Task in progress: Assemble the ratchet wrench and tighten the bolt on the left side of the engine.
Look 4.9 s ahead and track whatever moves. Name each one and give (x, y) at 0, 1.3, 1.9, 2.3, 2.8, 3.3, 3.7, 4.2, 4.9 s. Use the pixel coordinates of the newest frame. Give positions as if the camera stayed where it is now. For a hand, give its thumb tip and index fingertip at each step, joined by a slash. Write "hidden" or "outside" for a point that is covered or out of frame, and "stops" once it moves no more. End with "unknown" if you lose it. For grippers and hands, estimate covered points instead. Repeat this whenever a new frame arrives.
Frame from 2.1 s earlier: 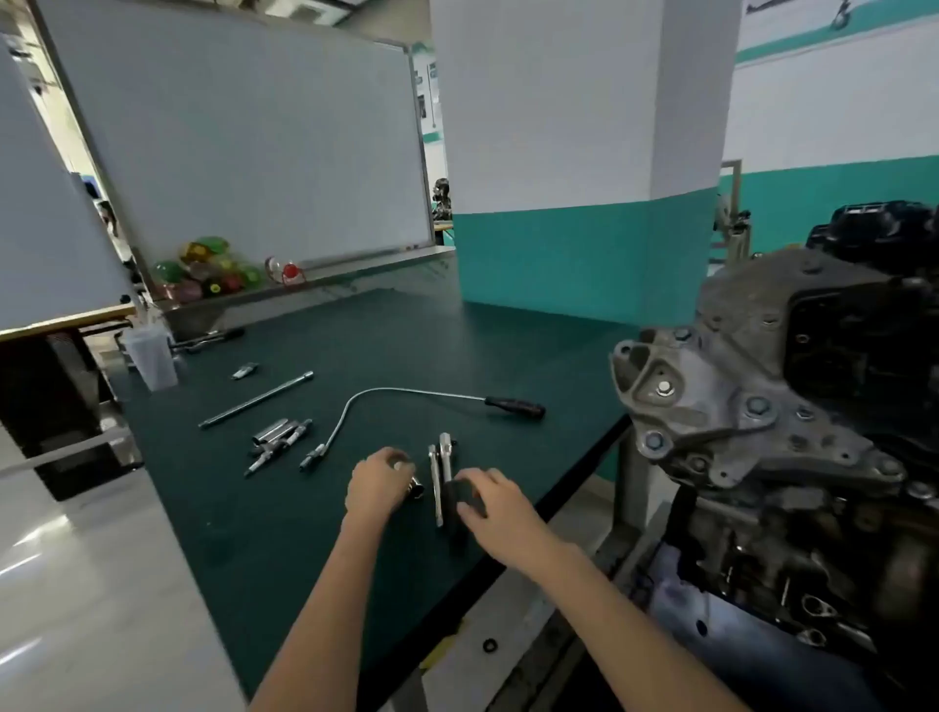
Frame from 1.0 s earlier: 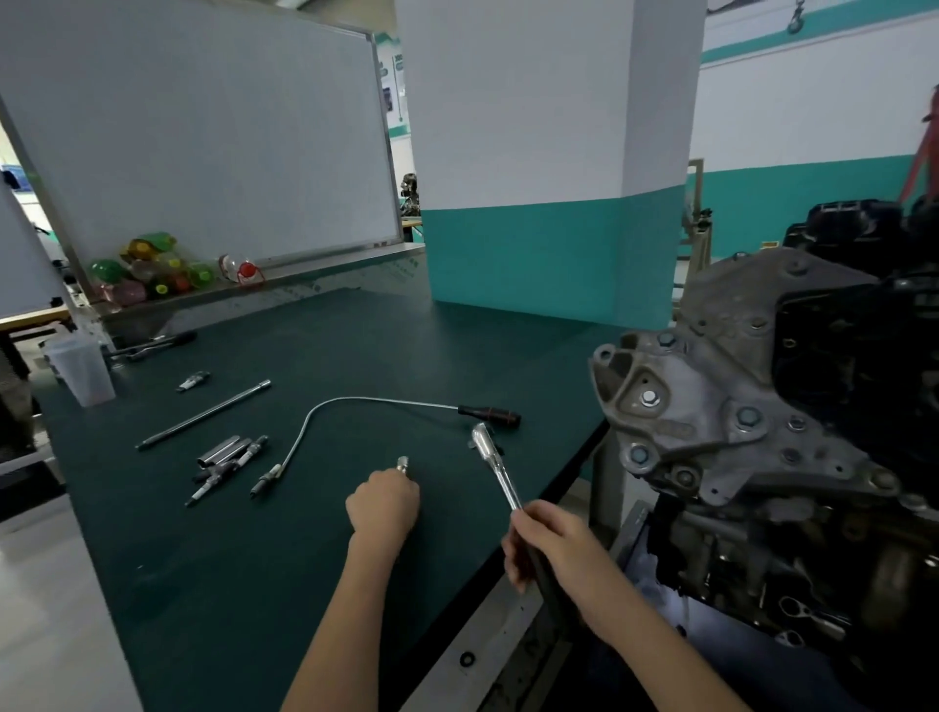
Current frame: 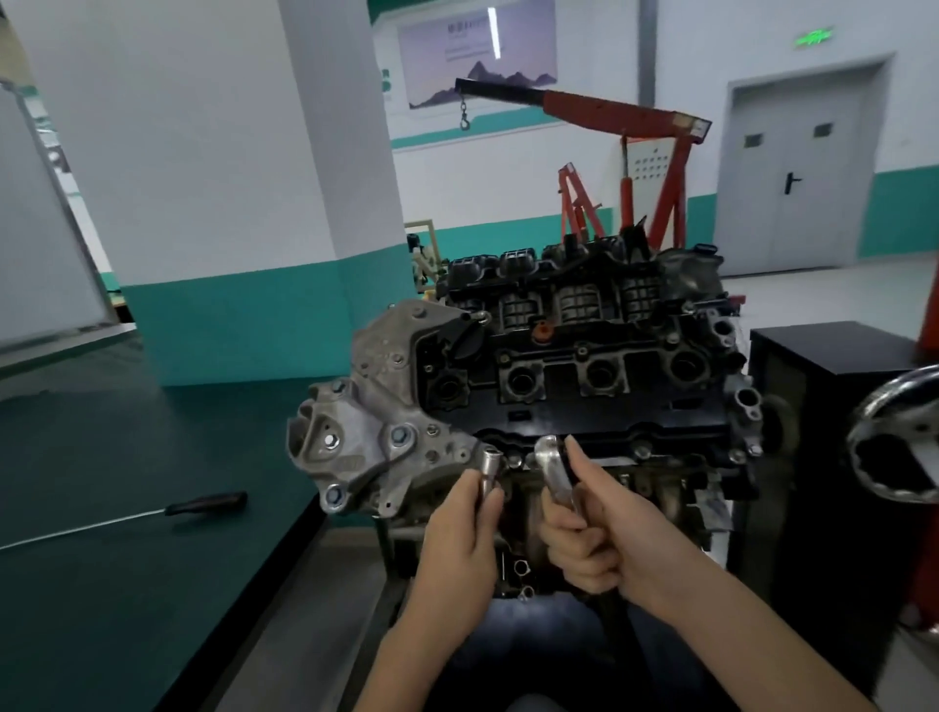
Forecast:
ratchet wrench with black handle: (590, 565) (657, 592) (661, 620) (676, 597) (679, 620) (684, 633) (699, 589) (704, 547) (709, 553)
chrome extension bar: (481, 499) (510, 511) (525, 524) (524, 530) (522, 521) (534, 539) (533, 516) (564, 445) (558, 460)
left hand: (493, 487)/(490, 518) (542, 506)/(514, 523) (552, 523)/(523, 544) (567, 517)/(548, 570) (567, 516)/(540, 524) (580, 528)/(556, 559) (498, 436)/(498, 451) (472, 486)/(472, 464) (472, 497)/(485, 489)
right hand: (568, 437)/(577, 525) (578, 445)/(621, 532) (587, 457)/(627, 553) (585, 457)/(633, 546) (586, 468)/(635, 549) (587, 481)/(633, 566) (643, 445)/(670, 531) (684, 408)/(695, 496) (666, 407)/(693, 496)

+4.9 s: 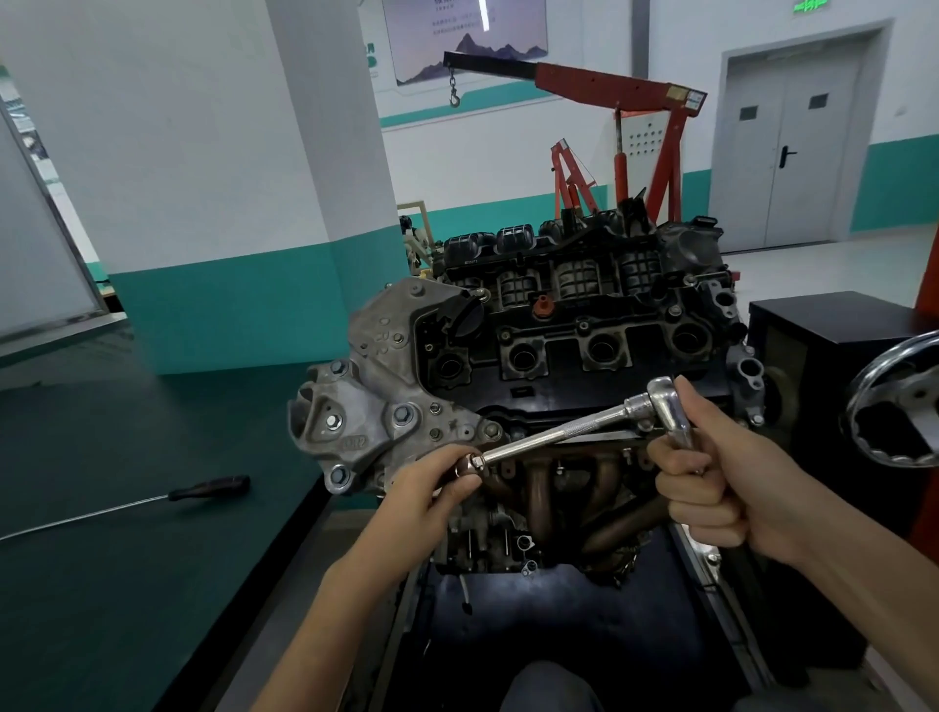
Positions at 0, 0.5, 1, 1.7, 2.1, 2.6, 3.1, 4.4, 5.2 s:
ratchet wrench with black handle: (716, 517) (714, 517) (704, 523) (718, 497) (694, 534) (653, 457) (547, 404) (516, 317) (521, 331)
chrome extension bar: (563, 432) (558, 446) (552, 449) (566, 451) (558, 457) (539, 368) (459, 333) hidden hidden
short chrome socket: (468, 465) (472, 489) (466, 494) (486, 501) (482, 493) hidden hidden hidden hidden
left hand: (476, 473)/(490, 464) (493, 492)/(478, 506) (483, 488)/(464, 502) (520, 514)/(494, 524) (497, 480)/(489, 487) (507, 386)/(497, 389) (469, 350)/(461, 335) (448, 330)/(450, 343) (447, 330)/(451, 341)
right hand: (671, 376)/(699, 463) (657, 375)/(691, 461) (647, 385)/(682, 467) (653, 373)/(696, 454) (648, 398)/(682, 480) (638, 325)/(651, 414) (470, 293)/(511, 360) (519, 338)/(533, 334) (533, 349)/(539, 342)

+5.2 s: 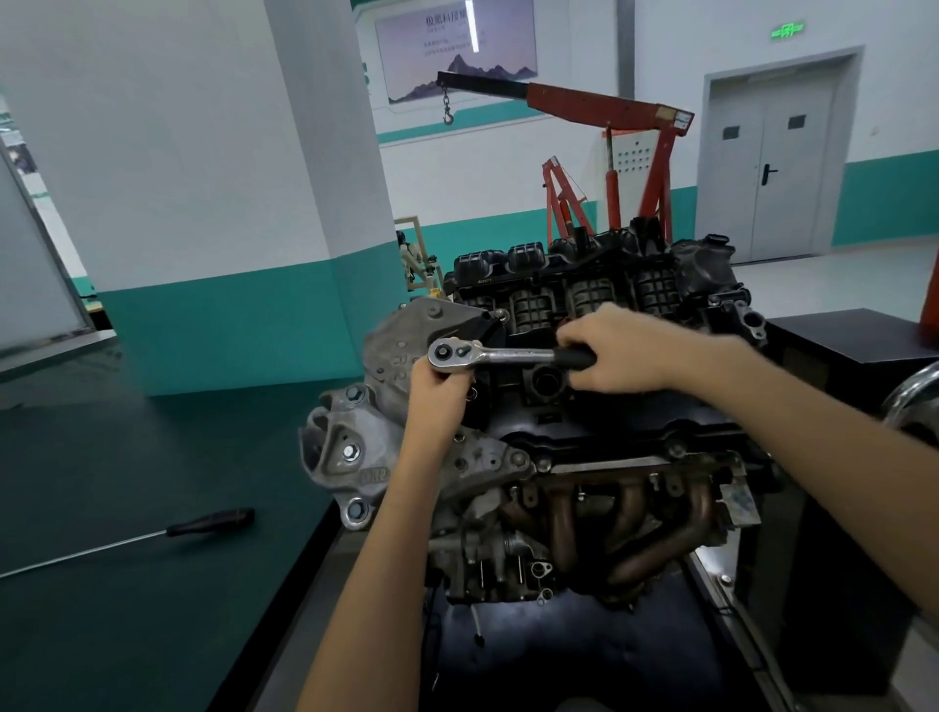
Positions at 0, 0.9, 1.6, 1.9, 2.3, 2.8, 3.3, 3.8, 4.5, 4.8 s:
ratchet wrench with black handle: (555, 357) (539, 416) (546, 368) (479, 472) (554, 360) (518, 444) (489, 470) (550, 375) (553, 366) (463, 478)
left hand: (471, 355)/(479, 367) (477, 356)/(462, 390) (469, 384)/(475, 392) (470, 370)/(461, 400) (472, 377)/(470, 394) (469, 368)/(464, 398) (466, 365)/(464, 396) (467, 380)/(463, 397) (470, 379)/(463, 402) (467, 368)/(460, 398)
right hand: (567, 376)/(574, 369) (542, 440)/(548, 434) (555, 387)/(569, 384) (454, 519)/(468, 522) (556, 376)/(567, 375) (509, 486)/(523, 494) (466, 514)/(478, 515) (549, 388)/(561, 387) (559, 382)/(570, 377) (437, 526)/(446, 531)

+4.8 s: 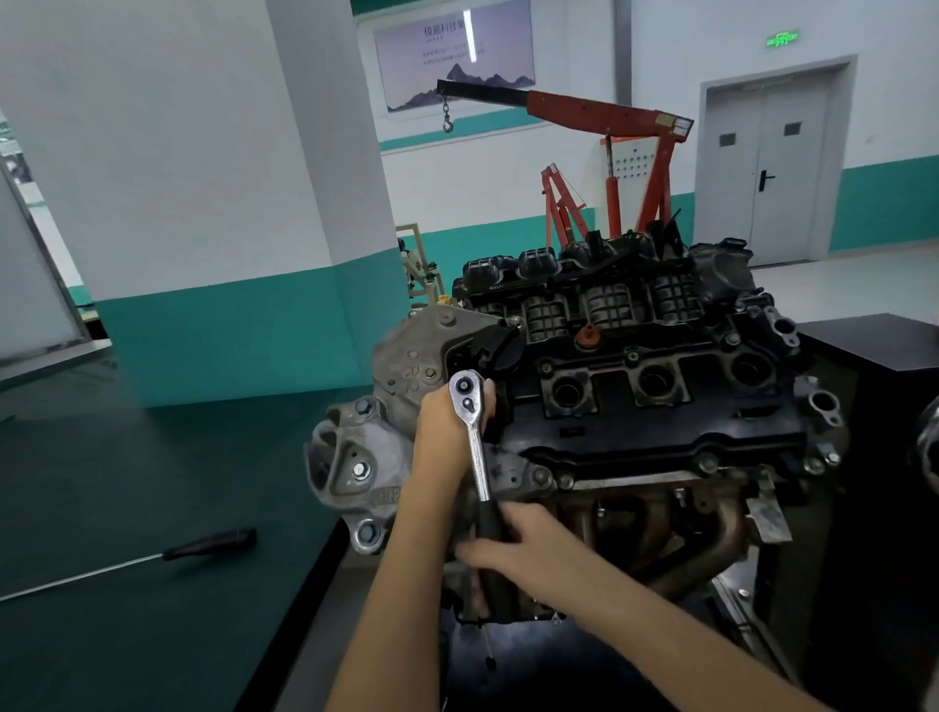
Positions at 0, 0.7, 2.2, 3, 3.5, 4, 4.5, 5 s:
ratchet wrench with black handle: (486, 501) (526, 475) (542, 468) (512, 483) (579, 385) (554, 466) (518, 489) (581, 384)
left hand: (483, 380)/(475, 411) (480, 390)/(494, 400) (477, 396)/(484, 395) (481, 393)/(486, 394) (482, 390)/(489, 380) (483, 403)/(499, 393) (480, 398)/(484, 398) (491, 392)/(499, 394)
right hand: (459, 553)/(469, 559) (498, 502)/(515, 511) (521, 504)/(535, 503) (490, 530)/(499, 521) (579, 395)/(583, 387) (550, 500)/(551, 496) (499, 539)/(505, 528) (578, 387)/(581, 377)

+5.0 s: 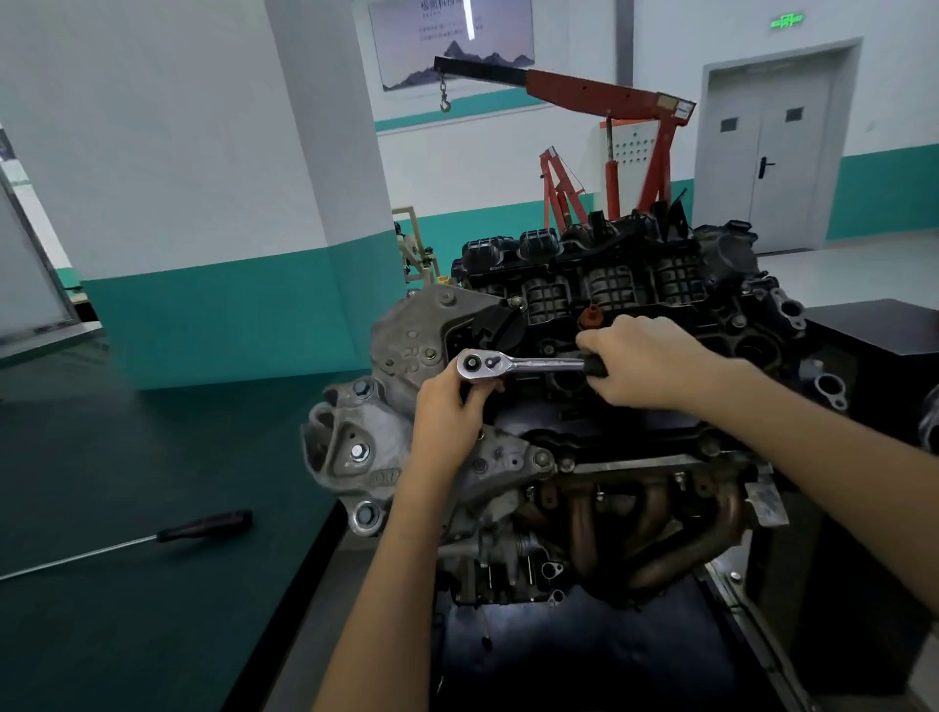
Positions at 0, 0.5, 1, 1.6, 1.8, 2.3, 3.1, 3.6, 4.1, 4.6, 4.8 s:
ratchet wrench with black handle: (584, 364) (555, 450) (514, 474) (574, 397) (512, 474) (582, 376) (580, 377) (565, 443) (540, 461) (597, 367) (571, 426)
left hand: (492, 372)/(500, 374) (482, 386)/(500, 384) (473, 388)/(486, 389) (473, 377)/(481, 380) (479, 384)/(492, 386) (485, 376)/(498, 377) (474, 375)/(481, 369) (482, 386)/(506, 377) (470, 383)/(481, 379) (493, 376)/(503, 363) (471, 380)/(481, 377)
right hand: (582, 367)/(584, 358) (548, 482)/(550, 476) (498, 518)/(499, 511) (576, 417)/(579, 405) (496, 517)/(492, 506) (590, 382)/(582, 370) (589, 389)/(584, 378) (566, 476)/(554, 464) (531, 497)/(528, 486) (604, 376)/(587, 358) (573, 453)/(574, 440)

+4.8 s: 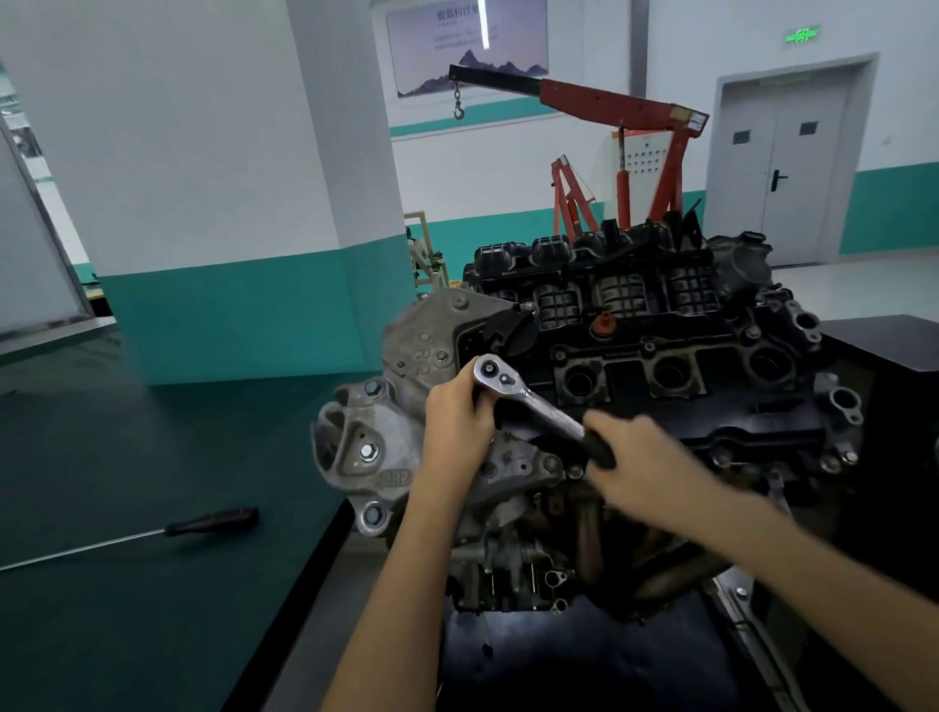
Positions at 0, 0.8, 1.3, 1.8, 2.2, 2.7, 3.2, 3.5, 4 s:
ratchet wrench with black handle: (582, 433) (589, 404) (570, 449) (547, 462) (580, 417) (523, 480) (580, 406) (515, 482) (579, 427)
left hand: (482, 384)/(493, 382) (484, 379)/(493, 379) (497, 389)/(510, 389) (481, 390)/(493, 387) (499, 381)/(504, 382) (496, 391)/(506, 388) (483, 382)/(479, 394) (502, 377)/(496, 390) (478, 386)/(476, 395)
right hand: (584, 460)/(585, 446) (595, 415)/(589, 403) (571, 481)/(564, 474) (543, 500)/(545, 487) (589, 439)/(577, 427) (511, 514)/(505, 485) (591, 424)/(585, 409) (510, 520)/(498, 489) (584, 454)/(584, 441)

